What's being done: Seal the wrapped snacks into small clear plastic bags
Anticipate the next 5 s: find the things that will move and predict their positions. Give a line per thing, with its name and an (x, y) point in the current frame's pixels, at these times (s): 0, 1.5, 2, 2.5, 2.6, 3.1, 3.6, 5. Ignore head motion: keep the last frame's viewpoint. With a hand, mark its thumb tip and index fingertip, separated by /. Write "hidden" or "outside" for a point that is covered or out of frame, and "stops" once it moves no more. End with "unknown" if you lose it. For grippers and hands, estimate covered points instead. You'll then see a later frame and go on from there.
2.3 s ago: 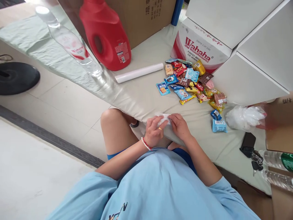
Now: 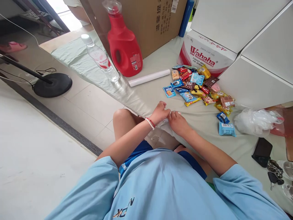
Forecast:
small clear plastic bag: hidden hidden hidden (224, 125) (197, 129) (195, 125) (190, 131) (186, 129)
left hand: (168, 111)/(166, 105) (175, 122)/(179, 120) (175, 123)/(179, 121) (191, 128)/(191, 122) (197, 131)/(193, 123) (185, 130)/(183, 130) (181, 130)/(177, 131) (178, 117)/(175, 120)

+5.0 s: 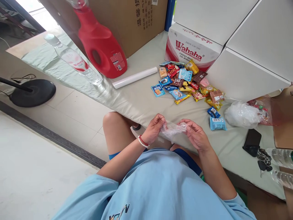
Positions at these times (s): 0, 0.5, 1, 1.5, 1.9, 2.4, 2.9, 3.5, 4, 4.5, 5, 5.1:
small clear plastic bag: (174, 130) (177, 132) (187, 132) (189, 129) (182, 124) (175, 115) (165, 122) (171, 124) (175, 123) (176, 120) (181, 120) (182, 121)
left hand: (165, 118)/(163, 121) (162, 126)/(164, 128) (164, 122)/(163, 128) (180, 128)/(174, 131) (175, 123)/(173, 124) (168, 115)/(163, 126) (147, 105)/(157, 107) (159, 119)/(155, 110) (164, 119)/(166, 116) (166, 120)/(164, 108) (166, 132)/(164, 111) (166, 132)/(164, 111)
right hand: (186, 127)/(185, 129) (189, 121)/(191, 124) (204, 120)/(203, 123) (204, 120)/(204, 119) (195, 119)/(193, 118) (183, 119)/(186, 112) (181, 128)/(181, 128) (184, 110)/(184, 109) (187, 117)/(195, 111) (197, 142)/(200, 139) (197, 109)/(199, 108) (200, 106)/(201, 105)

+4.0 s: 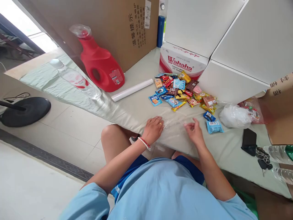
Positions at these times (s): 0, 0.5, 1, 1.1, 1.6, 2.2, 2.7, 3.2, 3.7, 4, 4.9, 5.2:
small clear plastic bag: (174, 129) (175, 126) (180, 126) (181, 126) (176, 127) (180, 131) (182, 130) (181, 133) (180, 131) (175, 135) (180, 126) (180, 126)
dark brown snack packet: (172, 91) (172, 91) (172, 91) (172, 91) (169, 90) (174, 126) (174, 126) (174, 126) (173, 127) (176, 130) (179, 130) (179, 129)
brown snack packet: (192, 86) (192, 86) (192, 86) (192, 86) (192, 86) (192, 86) (192, 83) (179, 124) (174, 125) (177, 128) (179, 127) (180, 127)
left hand: (163, 126)/(165, 123) (166, 127)/(162, 115) (167, 138)/(163, 118) (167, 138)/(163, 118) (166, 138)/(163, 118) (166, 139)/(163, 119) (166, 138)/(163, 119) (166, 137)/(163, 119) (165, 138)/(163, 119) (156, 140)/(165, 130) (164, 136)/(163, 124) (171, 132)/(170, 123)
right hand: (185, 122)/(192, 116) (197, 146)/(200, 142) (194, 113)/(195, 113) (196, 110)/(197, 109) (173, 94)/(173, 87) (185, 112)/(186, 113) (190, 85)/(188, 83) (182, 128)/(179, 119) (176, 130)/(171, 122) (180, 145)/(177, 130) (192, 122)/(192, 126) (191, 122)/(191, 126)

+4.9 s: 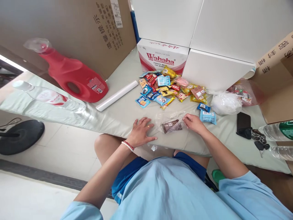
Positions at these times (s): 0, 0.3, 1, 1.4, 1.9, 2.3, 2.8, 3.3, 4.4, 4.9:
small clear plastic bag: (172, 125) (171, 124) (174, 125) (165, 123) (178, 124) (179, 125) (167, 119) (169, 115) hidden hidden
brown snack packet: (172, 125) (172, 125) (172, 124) (166, 122) (175, 121) (173, 123) hidden hidden hidden hidden
left hand: (156, 138)/(154, 125) (163, 132)/(161, 124) (159, 118)/(154, 108) (156, 118)/(156, 118) (166, 121)/(169, 120) (169, 133)/(173, 123) (170, 132)/(173, 128) (166, 119)/(167, 117) (159, 127)/(160, 126) (158, 127)/(160, 126)
right hand: (183, 119)/(184, 122) (182, 118)/(183, 122) (171, 112)/(173, 107) (167, 126)/(166, 128) (166, 133)/(163, 129) (191, 131)/(191, 129) (172, 119)/(170, 119) (165, 124)/(166, 117) unknown

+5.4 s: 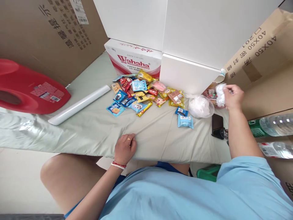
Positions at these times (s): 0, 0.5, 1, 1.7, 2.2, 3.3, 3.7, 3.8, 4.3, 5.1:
bundle of crumpled plastic bags: (201, 106) (192, 113) (193, 109) (196, 104) (188, 96) stops
clear zip bag of snacks: (212, 95) (212, 95) (212, 95) (212, 95) (212, 95) (211, 90) stops
small clear plastic bag: hidden hidden hidden hidden (185, 110) (114, 170) (122, 156) (128, 152) (134, 153) (136, 152)
left hand: (133, 139)/(136, 136) (133, 139)/(136, 136) (133, 139)/(137, 136) (133, 139)/(136, 136) (133, 140)/(136, 136) (116, 167)/(120, 157) (125, 158)/(122, 154) (130, 156)/(127, 149) (128, 151)/(131, 155) (124, 152)/(130, 152)
right hand: (221, 90)/(219, 88) (193, 110)/(191, 111) unknown

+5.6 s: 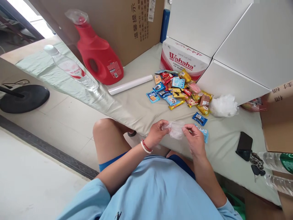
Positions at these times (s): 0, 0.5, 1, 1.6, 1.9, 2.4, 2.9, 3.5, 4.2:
small clear plastic bag: (175, 130) (171, 136) (180, 132) (170, 126) (178, 126) (180, 130) (175, 131) (166, 134) (168, 134)
left hand: (173, 130)/(170, 123) (162, 122)/(159, 120) (164, 126)/(161, 125) (178, 129)/(174, 133) (180, 133)/(177, 136) (186, 136)/(183, 138) (169, 128)/(164, 130) (153, 127)/(150, 130) (162, 116)/(159, 114)
right hand: (182, 128)/(182, 129) (189, 129)/(189, 132) (199, 132)/(198, 133) (183, 145)/(178, 142) (186, 141)/(183, 144) (188, 136)/(185, 139) (188, 132)/(186, 136) (179, 132)/(180, 124) (182, 121)/(182, 122)

